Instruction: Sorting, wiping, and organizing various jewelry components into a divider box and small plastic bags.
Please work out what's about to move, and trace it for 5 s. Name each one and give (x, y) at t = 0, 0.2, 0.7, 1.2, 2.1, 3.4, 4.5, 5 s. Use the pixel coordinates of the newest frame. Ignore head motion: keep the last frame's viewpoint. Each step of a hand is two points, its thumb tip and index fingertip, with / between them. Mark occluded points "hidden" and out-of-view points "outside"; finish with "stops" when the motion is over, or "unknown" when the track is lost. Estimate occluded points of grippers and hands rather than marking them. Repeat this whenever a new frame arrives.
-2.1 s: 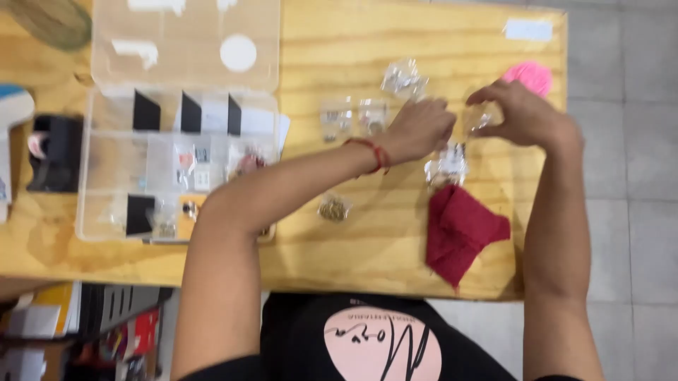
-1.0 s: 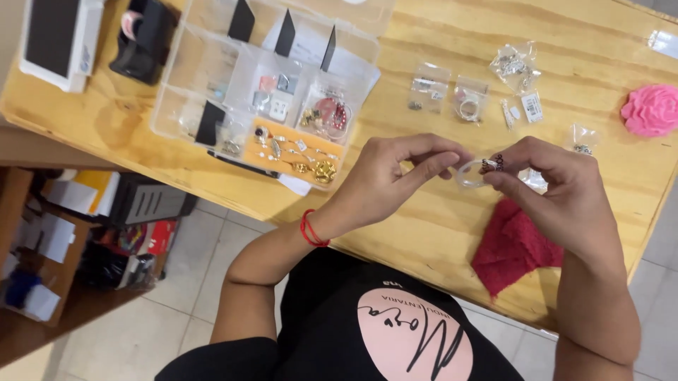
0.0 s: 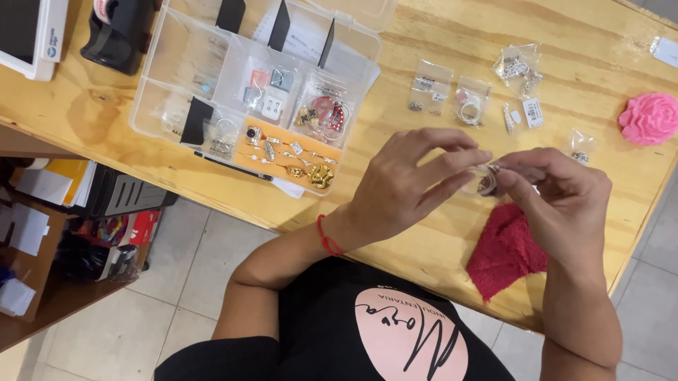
thin silver chain: (485, 180) (489, 189) (485, 200) (488, 199) (496, 168) (451, 149) (481, 169) (512, 140)
small clear bag with black handwriting: (485, 180) (488, 189) (484, 200) (487, 202) (503, 174) (481, 169) stops
left hand: (472, 173)/(485, 155) (479, 181)/(488, 167) (466, 172)/(490, 176) (472, 191)/(478, 191) (474, 180)/(476, 155) (434, 152)/(439, 144) (452, 168)/(462, 172) (354, 136)/(368, 140)
right hand: (497, 172)/(499, 166) (502, 177)/(499, 176) (492, 185)/(491, 189) (497, 183)/(492, 188) (509, 162)/(513, 166) (484, 145)/(487, 127) (547, 171)/(526, 165) outside/(655, 148)

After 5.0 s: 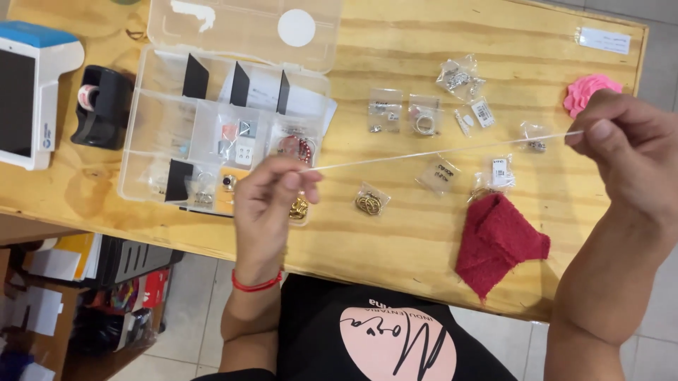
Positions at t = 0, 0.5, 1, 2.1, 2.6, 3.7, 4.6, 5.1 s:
thin silver chain: (440, 150) (409, 132) (423, 198) (414, 230) (401, 182) hidden (405, 169) (405, 154)
dark red cloth: (498, 239) (498, 239) (498, 239) (459, 170) (564, 93) (450, 189) (553, 139) (527, 137)
left hand: (295, 174)/(313, 174) (199, 163)/(218, 163) (394, 193)/(400, 203) (438, 175)/(425, 192) (216, 292)/(232, 259) (440, 181)/(439, 192) (278, 206)/(283, 197) (314, 173)/(321, 174)
right hand: (594, 122)/(574, 131) (613, 97)/(598, 107) (436, 188)/(440, 183) (458, 171)/(472, 132) (549, 86)/(578, 60) (439, 202)/(444, 137) (545, 124)/(536, 118) (609, 109)/(610, 88)

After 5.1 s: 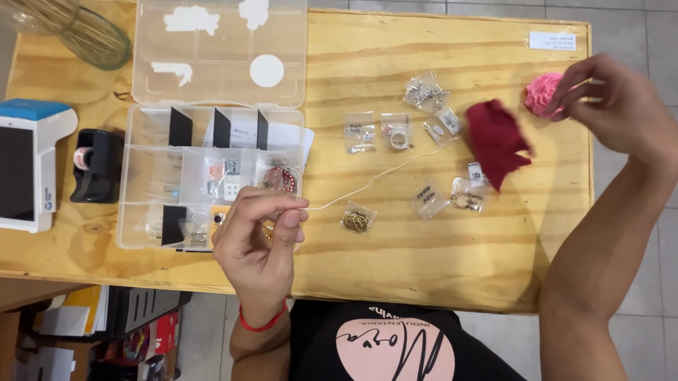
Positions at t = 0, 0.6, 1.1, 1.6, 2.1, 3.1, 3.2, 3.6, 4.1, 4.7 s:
thin silver chain: (373, 179) (384, 173) (405, 221) (423, 170) (424, 186) (378, 158) (383, 176) (402, 213) (401, 203) (361, 161)
dark red cloth: (496, 142) (593, 186) (524, 240) stops
left hand: (292, 207)/(299, 207) (327, 205)/(331, 201) (404, 204)/(404, 196) (400, 195)/(413, 191) (405, 202)/(416, 187) (389, 181)/(392, 166) (386, 176)/(391, 164) (403, 231)/(404, 221) (399, 212)/(406, 209) (361, 165)/(364, 161)
right hand: (568, 105)/(564, 87) (610, 183)/(617, 147) (424, 225)/(409, 160) (454, 122)/(446, 136) (443, 169)/(440, 180) (380, 206)/(388, 211) (396, 223)/(403, 230) (402, 188)/(393, 188) (415, 217)/(421, 227) (379, 219)/(391, 218)

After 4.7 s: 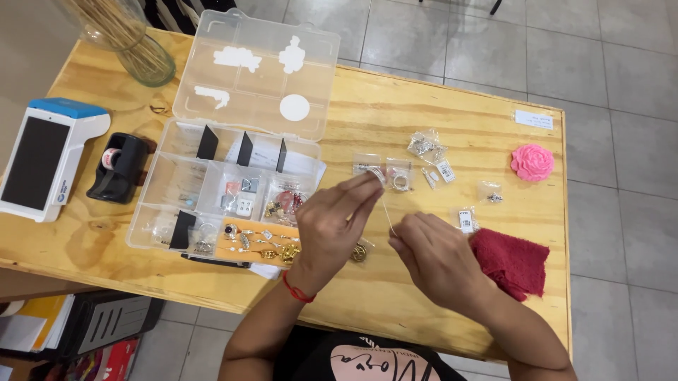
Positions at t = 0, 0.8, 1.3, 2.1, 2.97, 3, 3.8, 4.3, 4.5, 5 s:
thin silver chain: (380, 185) (394, 188) (404, 207) (396, 219) (418, 211) (418, 212) (452, 179) (458, 173) (469, 168) (476, 172)
small clear bag with black handwriting: (422, 236) (422, 236) (422, 236) (422, 236) (422, 236) (422, 236) (422, 236) (422, 236) (415, 228) (401, 212)
left hand: (381, 188)/(386, 183) (400, 200)/(400, 191) (398, 213)/(401, 211) (397, 232)/(398, 230) (417, 219)/(415, 212) (418, 220)/(416, 214) (408, 249)/(418, 227) (407, 239)/(416, 236) (400, 236)/(413, 230) (401, 210)/(394, 207)
right hand: (389, 239)/(398, 241) (399, 204)/(398, 193) (415, 208)/(394, 201) (419, 200)/(411, 202) (420, 210)/(406, 213) (421, 212)/(407, 214) (455, 171)/(457, 169) (460, 164)/(467, 164) (470, 161)/(477, 157) (473, 169)/(479, 165)

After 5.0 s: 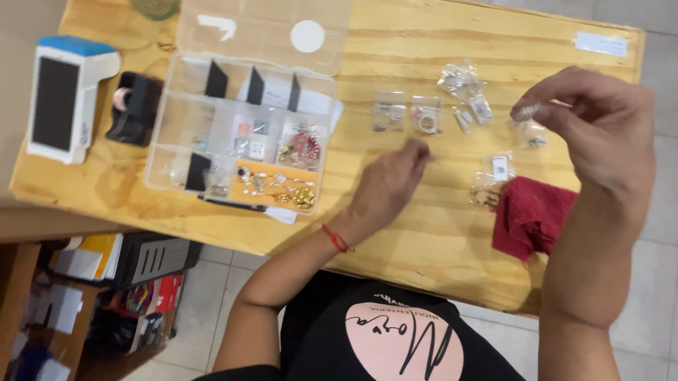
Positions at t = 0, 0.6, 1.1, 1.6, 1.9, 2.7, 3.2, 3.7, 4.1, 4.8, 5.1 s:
thin silver chain: (524, 112) (451, 146) (449, 152) (456, 155) (471, 186) (450, 178) (444, 176) (480, 157) (479, 179) (452, 206) (445, 199)
small clear bag with black handwriting: (428, 161) (441, 137) (442, 144) (446, 141) (441, 192) (447, 156) (441, 147) (470, 138) (462, 158) (445, 180) (436, 174)
left hand: (429, 159)/(421, 156) (428, 144)/(433, 115) (433, 140)/(447, 131) (432, 154)/(440, 118) (431, 182)/(438, 168) (449, 154)/(443, 112) (431, 136)/(437, 132) (410, 114)/(407, 104) (436, 139)/(453, 136) (435, 173)/(436, 168) (427, 155)/(421, 149)
right hand: (521, 108)/(529, 103) (453, 140)/(457, 138) (458, 143)/(462, 145) (461, 147)/(464, 146) (470, 176)/(464, 178) (447, 180)/(457, 169) (444, 172)/(449, 168) (487, 151)/(488, 146) (481, 167)/(485, 171) (463, 194)/(459, 201) (457, 191)/(449, 195)

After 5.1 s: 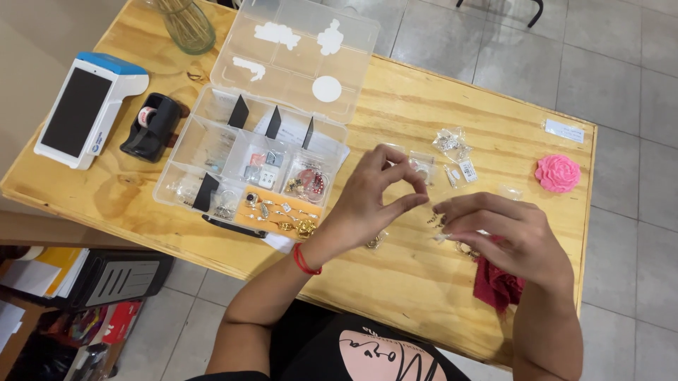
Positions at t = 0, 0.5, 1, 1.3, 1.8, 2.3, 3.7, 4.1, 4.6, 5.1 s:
thin silver chain: (442, 237) (451, 197) (458, 185) (504, 177) (482, 178) (472, 178) (458, 181) (450, 180) (450, 178) hidden
small clear bag with black handwriting: (434, 215) (435, 174) (430, 167) (445, 176) (440, 181) (444, 183) (445, 181) (447, 184) (449, 182) (450, 176)
left hand: (427, 198)/(422, 192) (415, 167)/(409, 169) (419, 156)/(419, 151) (437, 179)/(441, 168) (440, 186)/(422, 183) (442, 191)/(428, 186) (443, 187)/(430, 186) (436, 181)/(433, 193) (438, 184)/(438, 197) (441, 187)/(447, 190)
right hand: (453, 231)/(446, 234) (457, 193)/(459, 197) (463, 181)/(469, 181) (515, 166)/(522, 172) (493, 167)/(499, 175) (483, 167)/(489, 178) (476, 170)/(480, 181) (459, 173)/(464, 181) (463, 169)/(466, 180) (451, 196)/(439, 184)

